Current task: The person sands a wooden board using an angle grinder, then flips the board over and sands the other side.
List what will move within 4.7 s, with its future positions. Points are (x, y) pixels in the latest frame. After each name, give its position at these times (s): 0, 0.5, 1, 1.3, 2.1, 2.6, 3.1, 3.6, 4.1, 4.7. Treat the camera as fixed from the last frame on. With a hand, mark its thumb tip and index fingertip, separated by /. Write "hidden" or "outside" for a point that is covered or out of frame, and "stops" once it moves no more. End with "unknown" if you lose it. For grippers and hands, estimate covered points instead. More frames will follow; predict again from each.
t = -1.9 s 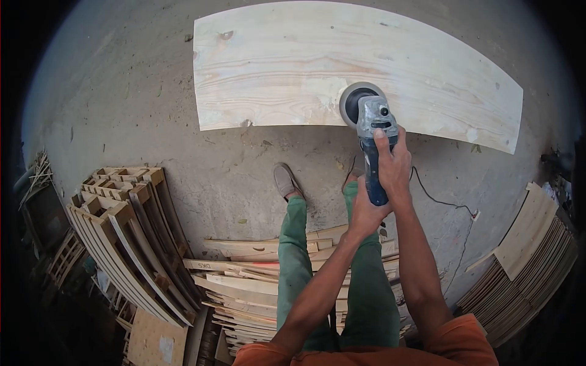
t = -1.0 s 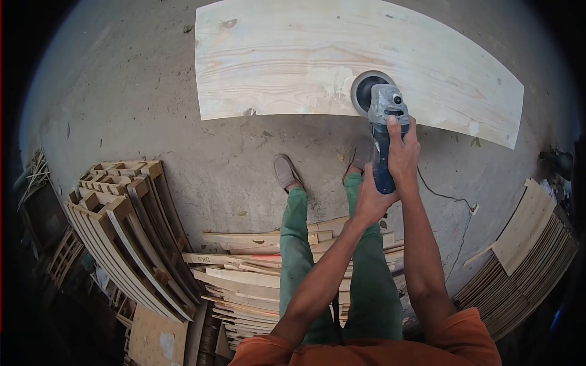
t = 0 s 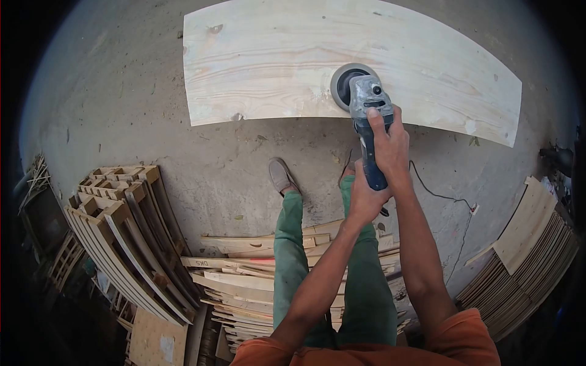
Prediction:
blue and grey angle grinder: (370, 111) (378, 113) (366, 107) (366, 106) (377, 111) (378, 117) (376, 111) (383, 118) (293, 111) (370, 111)
left hand: (398, 187)/(375, 163) (396, 189)/(374, 165) (396, 179)/(374, 159) (393, 180)/(371, 159) (398, 182)/(374, 158) (397, 187)/(376, 164) (397, 183)/(373, 162) (401, 187)/(378, 166) (343, 181)/(321, 161) (388, 187)/(368, 164)
right hand: (370, 109)/(384, 108) (380, 111)/(389, 112) (367, 106)/(380, 102) (367, 106)/(381, 106) (381, 107)/(386, 109) (378, 111)/(389, 110) (373, 110)/(385, 108) (386, 115)/(394, 114) (286, 110)/(313, 103) (371, 108)/(383, 109)

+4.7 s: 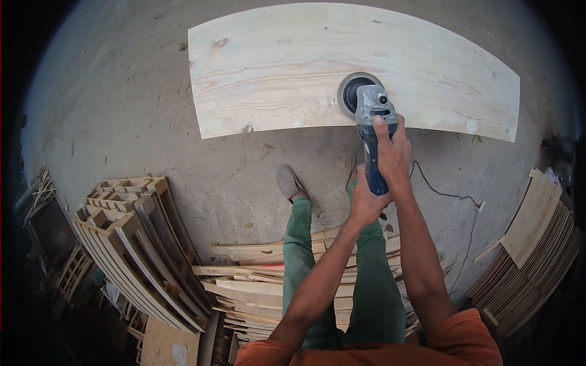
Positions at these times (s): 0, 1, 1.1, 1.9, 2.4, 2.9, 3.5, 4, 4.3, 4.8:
blue and grey angle grinder: (375, 119) (360, 120) (364, 119) (389, 120) (304, 121) (382, 113) (474, 130) (490, 137) (444, 98) (251, 54)
left hand: (395, 191)/(375, 169) (388, 188)/(366, 166) (390, 190)/(369, 164) (408, 192)/(388, 169) (343, 188)/(323, 163) (402, 183)/(379, 162) (478, 185)/(461, 169) (490, 187)/(476, 170) (461, 163)/(442, 144) (302, 117)/(282, 106)
right hand: (376, 118)/(387, 116) (360, 121)/(374, 117) (365, 120)/(377, 117) (393, 120)/(402, 119) (294, 122)/(323, 113) (383, 111)/(391, 110) (486, 129)/(480, 129) (500, 136)/(493, 136) (457, 95)/(452, 96) (235, 46)/(269, 46)

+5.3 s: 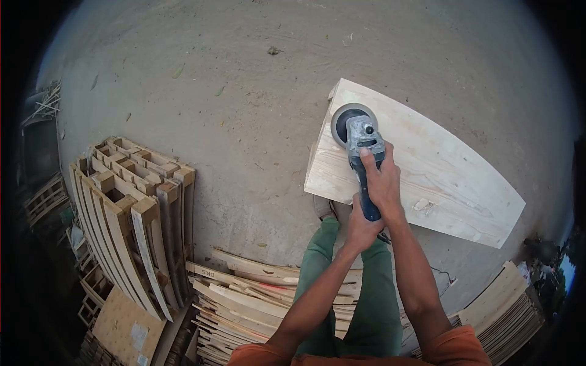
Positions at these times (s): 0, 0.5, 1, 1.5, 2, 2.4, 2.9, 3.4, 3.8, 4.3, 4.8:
blue and grey angle grinder: (363, 149) (374, 118) (369, 122) (362, 118) (375, 126) (359, 116) (387, 134) (416, 153) (408, 143) (443, 167) (419, 149)
left hand: (391, 214)/(371, 193) (404, 185)/(380, 166) (389, 192)/(368, 171) (381, 191)/(363, 170) (385, 197)/(367, 172) (374, 189)/(355, 164) (394, 204)/(377, 179) (419, 217)/(402, 193) (412, 210)/(395, 185) (434, 225)/(421, 203) (423, 213)/(408, 189)
right hand: (363, 148)/(378, 142) (377, 111)/(387, 113) (369, 113)/(380, 117) (365, 111)/(378, 115) (375, 120)/(387, 125) (361, 108)/(375, 115) (394, 128)/(400, 133) (425, 150)/(427, 152) (418, 140)/(419, 143) (453, 163)/(448, 166) (429, 146)/(430, 148)

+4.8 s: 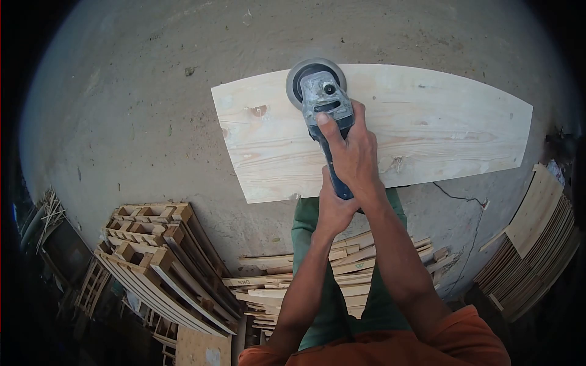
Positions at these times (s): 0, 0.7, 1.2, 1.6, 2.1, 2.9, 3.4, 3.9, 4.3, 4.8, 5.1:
blue and grey angle grinder: (326, 115) (383, 114) (406, 113) (398, 110) (426, 117) (446, 117) (433, 110) (454, 119) (445, 113) (471, 119) (464, 116)
left hand: (370, 189)/(343, 164) (412, 188)/(387, 165) (430, 188)/(403, 159) (429, 180)/(404, 157) (441, 188)/(419, 163) (461, 182)/(440, 160) (452, 179)/(431, 155) (464, 185)/(442, 161) (461, 180)/(438, 153) (482, 177)/(463, 156) (480, 174)/(460, 155)
right hand: (316, 116)/(344, 104) (392, 114)/(399, 108) (416, 112)/(419, 108) (410, 110)/(413, 104) (437, 115)/(436, 112) (461, 118)/(456, 112) (445, 112)/(444, 106) (468, 117)/(459, 114) (461, 114)/(455, 108) (485, 119)/(478, 114) (480, 119)/(472, 111)

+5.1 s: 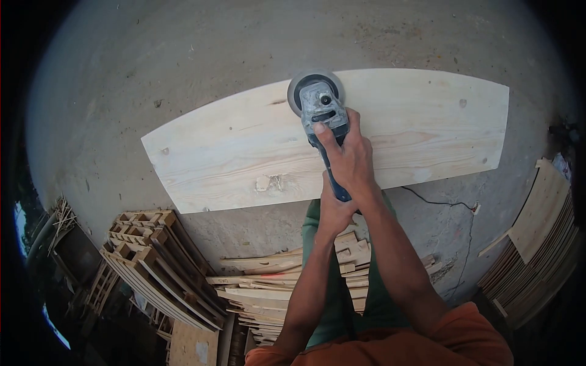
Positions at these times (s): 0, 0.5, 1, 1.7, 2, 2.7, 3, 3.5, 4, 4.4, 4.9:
blue and grey angle grinder: (323, 124) (364, 125) (342, 128) (387, 123) (371, 120) (381, 114) (415, 118) (401, 116) (406, 115) (438, 118) (428, 111)
left hand: (368, 190)/(343, 167) (388, 200)/(368, 175) (380, 196)/(356, 171) (410, 194)/(387, 170) (397, 187)/(373, 164) (416, 183)/(391, 157) (438, 185)/(415, 161) (427, 184)/(404, 163) (433, 185)/(411, 160) (453, 184)/(433, 163) (453, 176)/(431, 155)
right hand: (316, 126)/(343, 112) (364, 126)/(376, 119) (336, 131)/(360, 119) (390, 124)/(397, 116) (362, 120)/(379, 106) (389, 112)/(397, 101) (427, 115)/(428, 107) (411, 115)/(414, 105) (418, 116)/(420, 105) (452, 117)/(448, 110) (444, 112)/(440, 102)

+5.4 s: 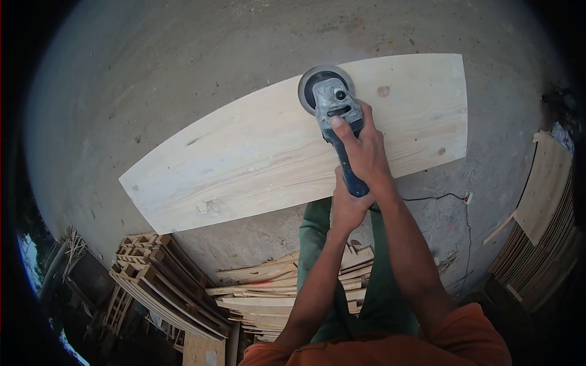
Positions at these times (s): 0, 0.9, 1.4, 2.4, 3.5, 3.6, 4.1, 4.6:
blue and grey angle grinder: (337, 118) (351, 107) (355, 112) (444, 98) (453, 89) (465, 90) (458, 87) (475, 108)
left hand: (381, 188)/(357, 167) (398, 174)/(371, 153) (400, 178)/(373, 158) (460, 166)/(438, 145) (474, 153)/(452, 136) (481, 154)/(460, 135) (475, 154)/(455, 134) (488, 166)/(471, 148)
right hand: (333, 119)/(354, 105) (351, 104)/(367, 93) (361, 109)/(373, 98) (452, 94)/(446, 89) (470, 86)/(460, 84) (481, 87)/(471, 84) (474, 86)/(464, 85) (492, 105)/(479, 103)

